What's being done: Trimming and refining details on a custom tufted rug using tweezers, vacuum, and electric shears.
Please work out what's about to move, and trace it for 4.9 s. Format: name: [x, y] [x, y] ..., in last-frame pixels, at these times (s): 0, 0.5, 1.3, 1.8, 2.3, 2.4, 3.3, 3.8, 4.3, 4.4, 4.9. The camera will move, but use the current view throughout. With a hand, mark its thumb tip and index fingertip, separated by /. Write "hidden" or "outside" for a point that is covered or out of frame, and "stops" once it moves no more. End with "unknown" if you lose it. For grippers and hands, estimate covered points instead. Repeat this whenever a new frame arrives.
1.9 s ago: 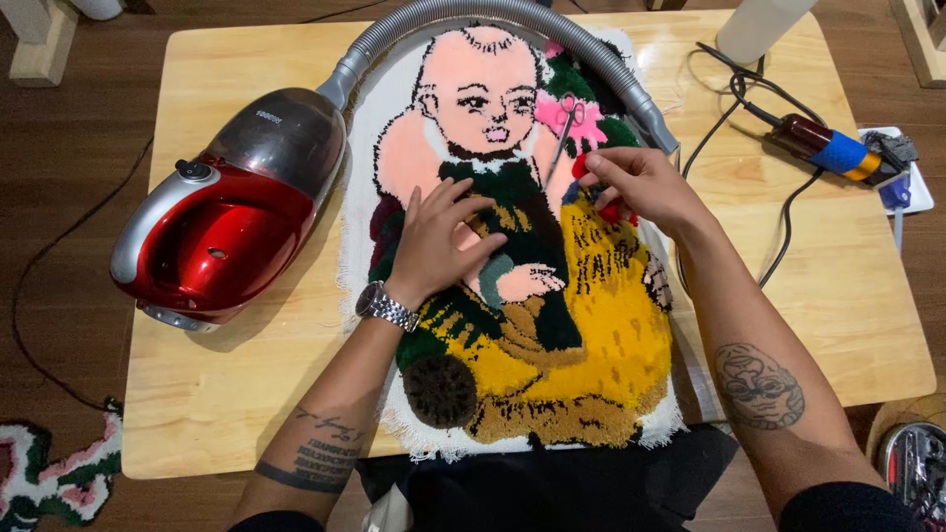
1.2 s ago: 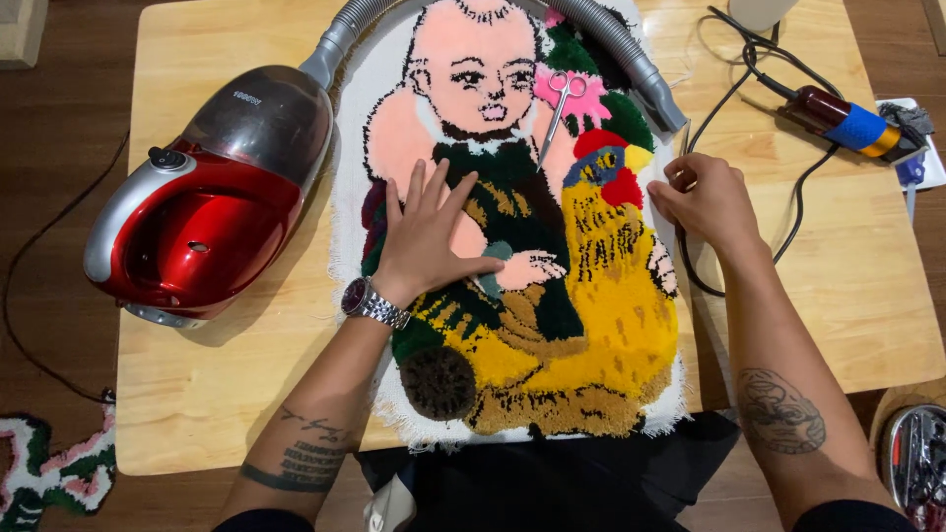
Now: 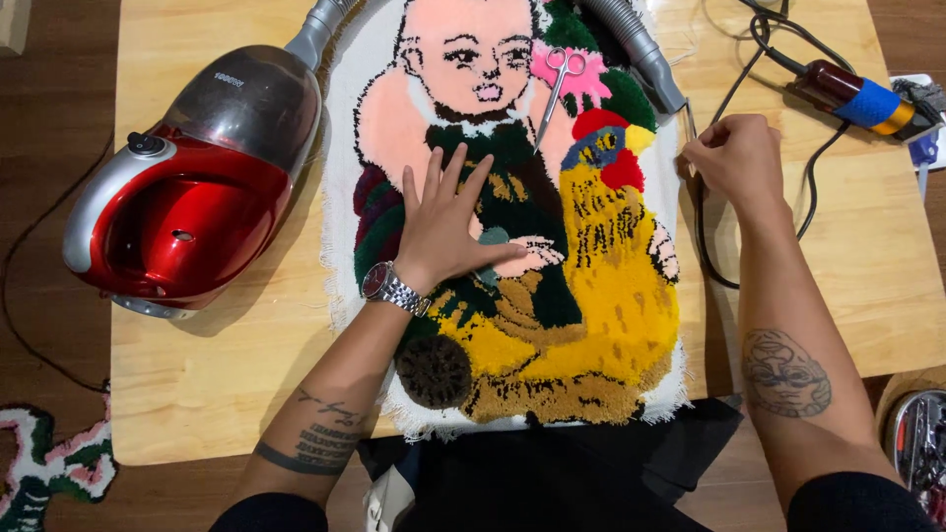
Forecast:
metal tweezers: [693, 136] [656, 178] [568, 239] [554, 251] [546, 257] [546, 257] [547, 246] [544, 256] stops
right hand: [695, 151]/[704, 159] [648, 195]/[641, 190] [558, 258]/[552, 243] [546, 273]/[539, 258] [539, 272]/[529, 262] [539, 272]/[529, 262] [539, 260]/[532, 249] [539, 271]/[529, 261] [537, 273]/[527, 261] [537, 273]/[527, 264] [537, 272]/[533, 259]

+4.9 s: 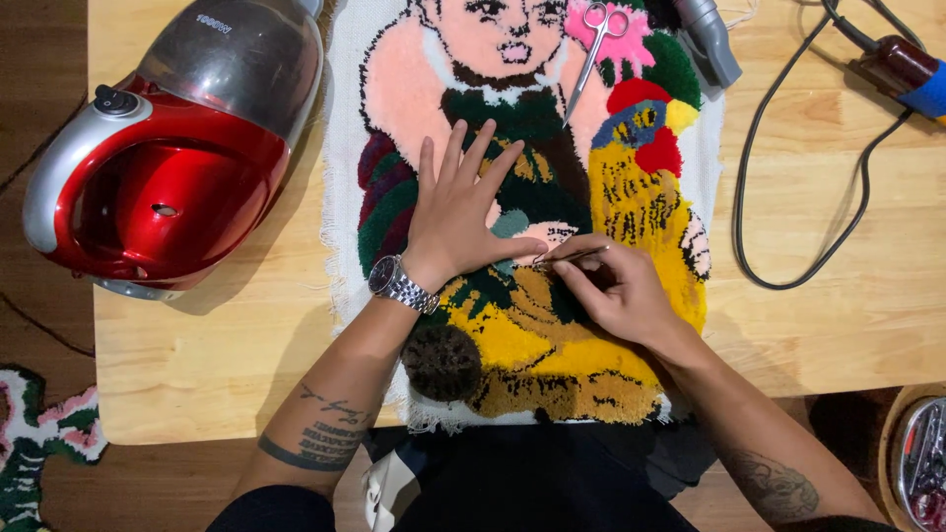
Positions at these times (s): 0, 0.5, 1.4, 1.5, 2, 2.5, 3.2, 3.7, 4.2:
metal tweezers: [572, 254] [575, 255] [617, 210] [625, 198] [610, 194] [564, 244] [557, 231] [558, 230] [536, 248]
left hand: [546, 248]/[520, 145] [545, 246]/[519, 145] [536, 247]/[536, 243] [538, 217]/[531, 222] [543, 256]/[518, 172] [546, 286]/[506, 192] [538, 281]/[501, 194] [509, 257]/[468, 183] [506, 252]/[468, 183]
right hand: [558, 266]/[554, 252] [561, 268]/[555, 254] [608, 220]/[608, 204] [616, 206]/[616, 192] [605, 202]/[597, 184] [558, 257]/[546, 243] [543, 244]/[535, 230] [546, 241]/[534, 230] [533, 258]/[517, 255]

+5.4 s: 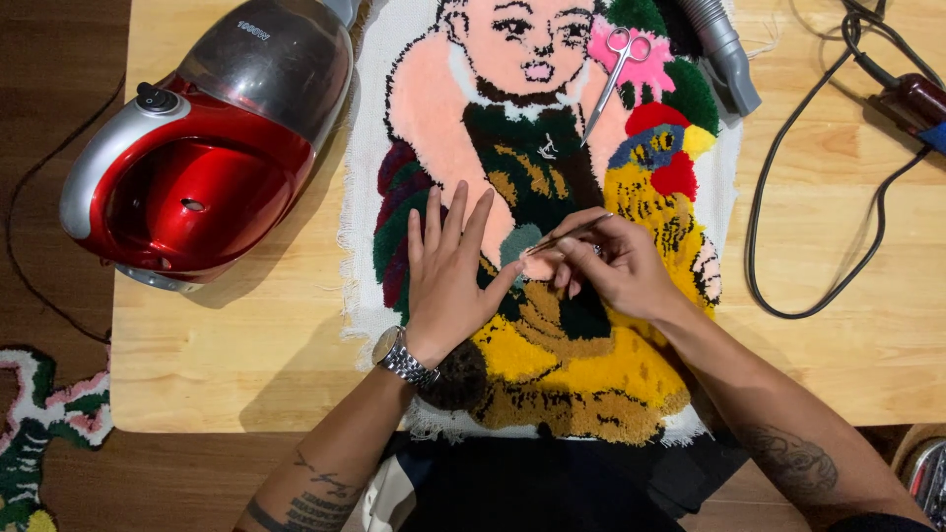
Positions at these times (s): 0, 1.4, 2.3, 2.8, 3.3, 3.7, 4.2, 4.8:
metal tweezers: [568, 233] [569, 234] [553, 259] [568, 242] [552, 261] [561, 247] [571, 240] [561, 246]
right hand: [564, 240]/[552, 232] [567, 244]/[553, 235] [550, 269]/[536, 265] [566, 249]/[553, 240] [547, 271]/[530, 267] [553, 262]/[540, 258] [569, 247]/[558, 236] [557, 255]/[546, 248]

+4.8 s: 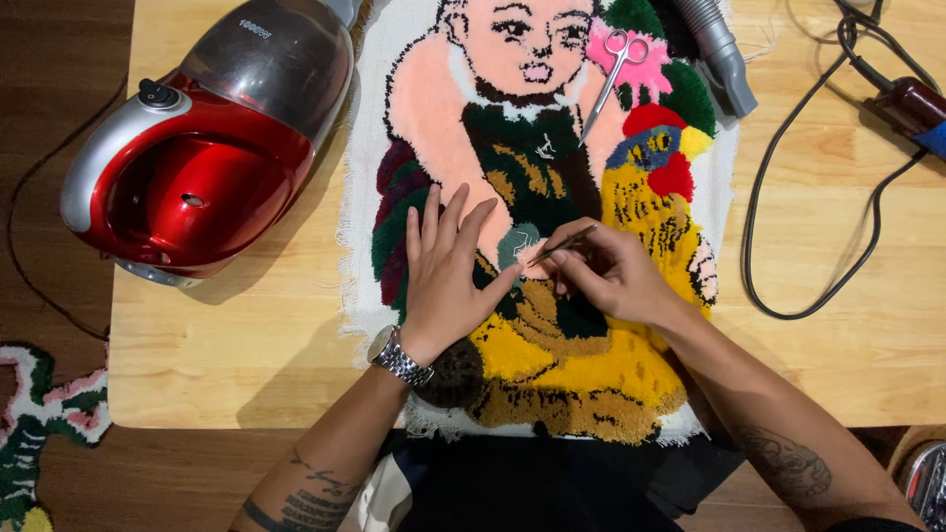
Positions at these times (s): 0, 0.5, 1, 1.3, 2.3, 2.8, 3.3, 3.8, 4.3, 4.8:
left hand: [522, 267]/[493, 200] [518, 264]/[492, 201] [522, 291]/[506, 204] [521, 292]/[506, 202] [520, 292]/[505, 252] [520, 292]/[505, 252] [526, 296]/[508, 253] [535, 300]/[518, 264] [533, 301]/[510, 263] [545, 303]/[511, 224]
right hand: [558, 254]/[547, 247] [549, 266]/[535, 264] [557, 258]/[544, 251] [547, 267]/[530, 263] [559, 255]/[547, 251] [554, 266]/[539, 268] [565, 247]/[552, 240] [555, 266]/[541, 265] [564, 254]/[548, 249] [560, 256]/[548, 255]

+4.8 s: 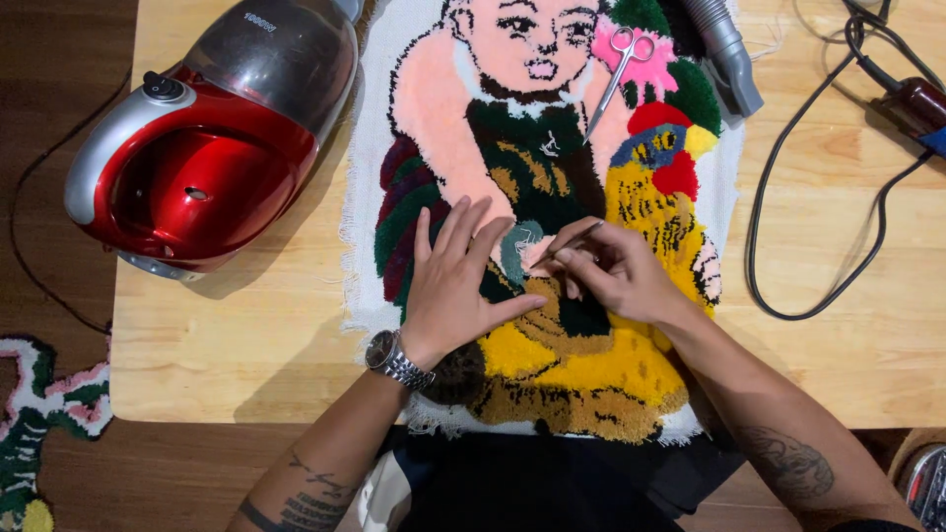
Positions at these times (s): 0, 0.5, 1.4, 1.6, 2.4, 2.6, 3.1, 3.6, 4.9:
right hand: [562, 254]/[550, 252] [554, 258]/[538, 256] [554, 266]/[544, 259] [552, 266]/[538, 265] [549, 265]/[534, 267] [554, 262]/[538, 264] [552, 265]/[541, 262] [561, 251]/[548, 247] [566, 248]/[553, 241]

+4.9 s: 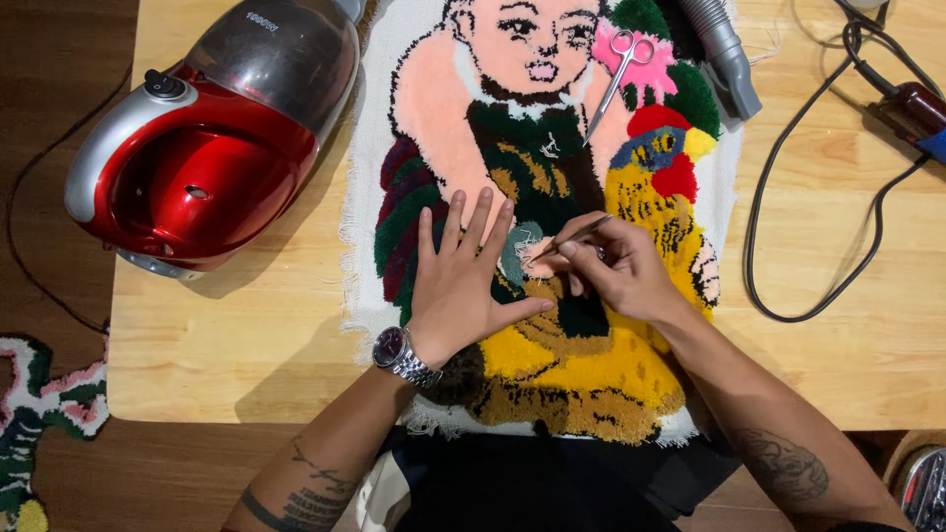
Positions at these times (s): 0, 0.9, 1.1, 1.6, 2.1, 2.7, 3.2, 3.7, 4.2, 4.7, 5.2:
metal tweezers: [569, 239] [607, 222] [607, 220] [609, 220] [618, 195] [625, 190] [631, 188] [596, 215] [573, 228] [569, 231] [579, 223]
clump of pale yarn strands: [526, 245] [539, 213] [540, 220] [536, 212] [543, 148] stops
left hand: [550, 305]/[511, 202] [542, 236]/[538, 210] [543, 267]/[533, 259] [540, 236]/[552, 197] [542, 164]/[551, 133] [548, 187]/[534, 176] [534, 179]/[520, 139] [541, 225]/[506, 154] stops
right hand: [566, 246]/[552, 239] [599, 230]/[595, 217] [601, 230]/[594, 216] [604, 229]/[595, 214] [612, 203]/[608, 194] [622, 194]/[617, 188] [624, 193]/[619, 183] [584, 227]/[580, 211] [569, 232]/[562, 224] [566, 239]/[556, 231] [569, 231]/[563, 219]

